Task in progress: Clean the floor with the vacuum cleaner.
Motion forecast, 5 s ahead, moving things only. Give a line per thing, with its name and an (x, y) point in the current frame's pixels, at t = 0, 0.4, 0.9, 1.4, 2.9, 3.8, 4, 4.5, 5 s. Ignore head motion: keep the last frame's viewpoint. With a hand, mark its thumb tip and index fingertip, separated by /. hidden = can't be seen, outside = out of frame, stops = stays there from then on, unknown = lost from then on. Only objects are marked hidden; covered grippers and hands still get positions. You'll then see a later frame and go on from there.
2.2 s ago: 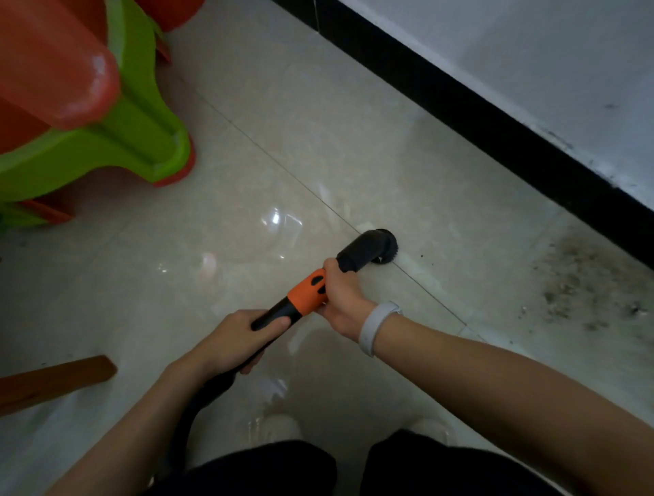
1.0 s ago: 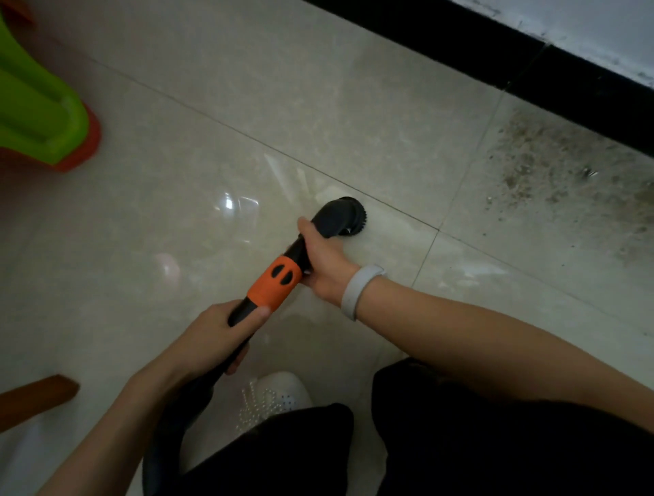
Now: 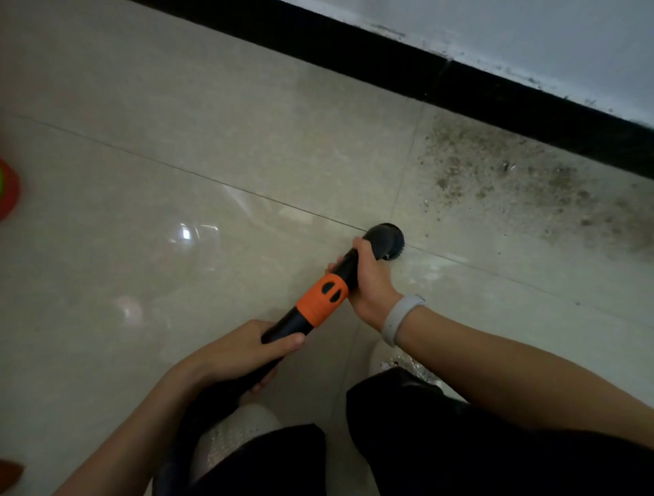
black and orange vacuum wand with brush nozzle: (323, 299) (345, 297) (337, 248) (324, 206) (450, 153) (504, 173) (524, 180) (557, 192) (612, 208)
left hand: (307, 337)/(286, 352) (326, 328)/(304, 346) (322, 277)/(304, 301) (325, 237)/(312, 254) (452, 245)/(441, 255) (499, 264)/(485, 268) (512, 269)/(499, 272) (538, 278)/(529, 279) (577, 286)/(563, 285)
right hand: (346, 242)/(348, 253) (371, 244)/(373, 256) (343, 218)/(341, 232) (310, 193)/(319, 197) (425, 156)/(432, 160) (484, 173)/(471, 183) (500, 179)/(499, 193) (538, 188)/(517, 200) (591, 200)/(568, 211)

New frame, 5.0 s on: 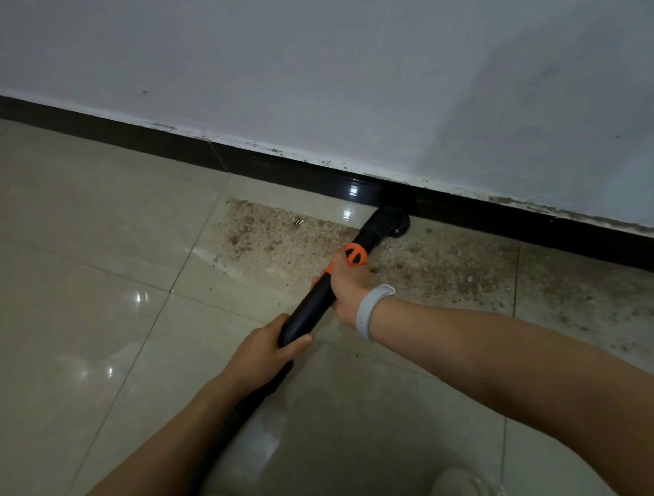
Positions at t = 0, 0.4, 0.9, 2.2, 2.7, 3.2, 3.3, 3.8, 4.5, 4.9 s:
black and orange vacuum wand with brush nozzle: (352, 256) (307, 245) (169, 236) (238, 250) (290, 258) (339, 264) (350, 264) (352, 261) (196, 263) (151, 280)
left hand: (309, 336)/(297, 335) (273, 326)/(257, 335) (165, 320)/(159, 338) (209, 330)/(204, 346) (247, 333)/(240, 352) (285, 331)/(274, 350) (295, 329)/(283, 349) (316, 318)/(295, 330) (192, 327)/(189, 345) (150, 337)/(152, 359)
right hand: (330, 249)/(330, 260) (286, 239)/(286, 254) (148, 237)/(159, 252) (218, 249)/(220, 263) (270, 253)/(269, 267) (319, 256)/(314, 268) (330, 256)/(324, 267) (348, 243)/(344, 257) (186, 247)/(189, 265) (139, 268)/(145, 283)

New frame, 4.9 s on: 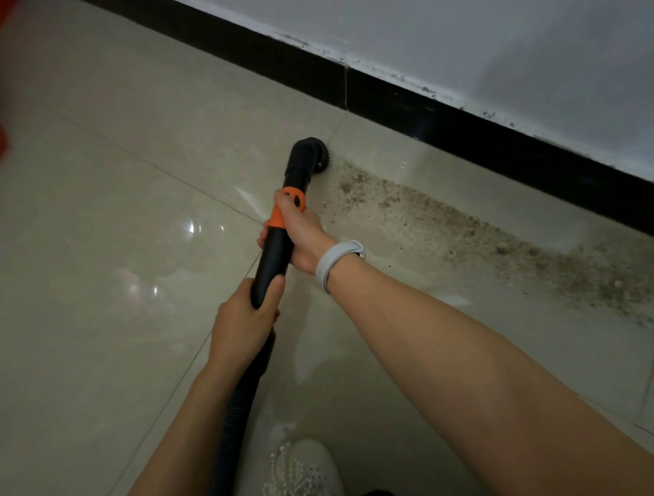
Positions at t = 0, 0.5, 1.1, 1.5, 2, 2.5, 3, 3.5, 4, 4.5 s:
black and orange vacuum wand with brush nozzle: (281, 214) (294, 203) (297, 232) (265, 262) (259, 306) (292, 268) (321, 225) (335, 242) (358, 242) (406, 251)
left hand: (278, 274)/(273, 297) (288, 249)/(287, 276) (272, 296)/(275, 319) (256, 307)/(255, 335) (245, 332)/(246, 362) (279, 304)/(277, 325) (311, 275)/(306, 294) (321, 290)/(317, 311) (345, 286)/(337, 311) (388, 292)/(373, 316)
right hand: (269, 198)/(272, 216) (287, 184)/(287, 203) (276, 227)/(276, 239) (255, 236)/(262, 251) (263, 261)/(269, 272) (294, 227)/(296, 243) (319, 188)/(320, 203) (336, 203)/(334, 222) (354, 219)/(358, 231) (406, 228)/(405, 240)

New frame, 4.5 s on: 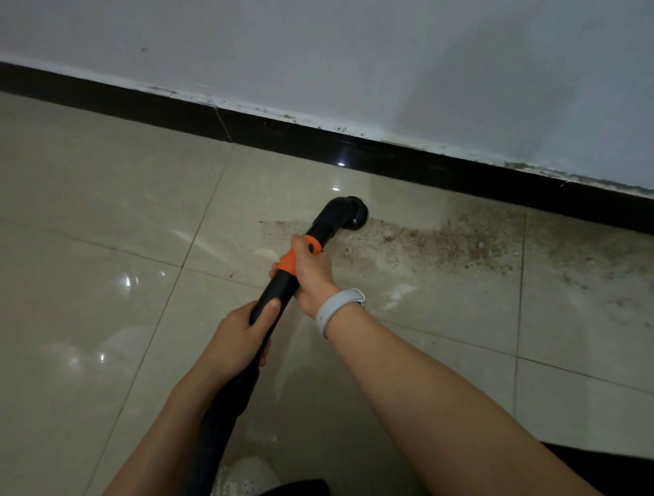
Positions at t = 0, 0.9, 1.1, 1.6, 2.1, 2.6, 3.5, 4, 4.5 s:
black and orange vacuum wand with brush nozzle: (291, 260) (358, 261) (375, 259) (352, 257) (178, 285) (207, 296) (304, 289) (372, 292) (325, 285)
left hand: (278, 300)/(273, 325) (339, 296)/(321, 320) (354, 294)/(335, 317) (332, 297)/(313, 320) (173, 336)/(174, 364) (196, 344)/(194, 373) (286, 330)/(275, 353) (347, 326)/(330, 344) (302, 329)/(285, 345)
right hand: (288, 239)/(292, 250) (357, 240)/(355, 253) (375, 238)/(372, 250) (352, 238)/(351, 250) (171, 264)/(175, 278) (200, 274)/(205, 287) (303, 263)/(302, 275) (372, 266)/(370, 279) (327, 260)/(325, 274)

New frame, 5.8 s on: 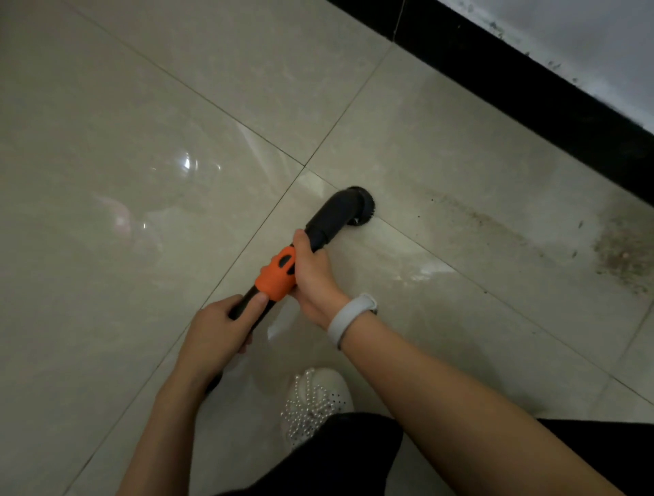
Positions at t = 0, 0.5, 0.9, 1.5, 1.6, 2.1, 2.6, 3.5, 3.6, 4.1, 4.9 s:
black and orange vacuum wand with brush nozzle: (278, 274) (302, 281) (251, 294) (251, 289) (253, 294) (331, 288) (363, 284) (367, 247) (377, 251) (430, 265) (472, 278)
left hand: (260, 292)/(252, 327) (285, 303)/(275, 331) (228, 323)/(223, 353) (231, 318)/(226, 349) (233, 324)/(228, 352) (308, 310)/(297, 329) (351, 306)/(331, 329) (357, 267)/(341, 297) (367, 269)/(351, 300) (422, 281)/(396, 307) (463, 292)/(432, 312)
right hand: (291, 230)/(287, 250) (317, 238)/(306, 253) (259, 254)/(257, 270) (253, 252)/(253, 263) (256, 258)/(257, 267) (338, 253)/(336, 263) (379, 246)/(372, 258) (375, 206)/(373, 223) (390, 207)/(385, 224) (452, 229)/(433, 244) (503, 251)/(470, 260)

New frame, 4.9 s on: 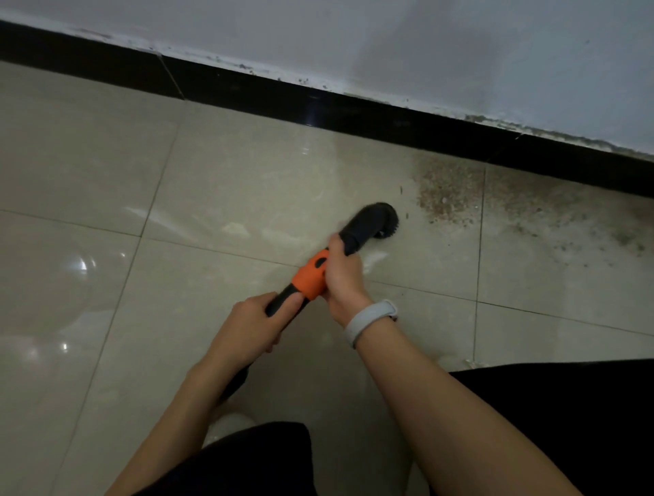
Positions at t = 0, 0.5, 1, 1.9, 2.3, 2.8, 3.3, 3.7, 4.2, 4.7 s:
black and orange vacuum wand with brush nozzle: (313, 275) (239, 316) (285, 304) (354, 323) (272, 284) (335, 201) (385, 206) (425, 210) (454, 207) (361, 205)
left hand: (299, 293)/(284, 322) (221, 337)/(208, 371) (266, 328)/(251, 355) (338, 334)/(309, 349) (259, 303)/(244, 331) (331, 207)/(313, 240) (381, 223)/(359, 235) (425, 227)/(396, 234) (452, 223)/(421, 225) (362, 227)/(337, 239)
right hand: (331, 240)/(316, 258) (253, 274)/(248, 289) (302, 267)/(295, 281) (375, 295)/(360, 305) (284, 245)/(277, 262) (326, 181)/(331, 193) (374, 191)/(381, 194) (418, 191)/(424, 199) (448, 190)/(450, 196) (351, 188)/(358, 193)

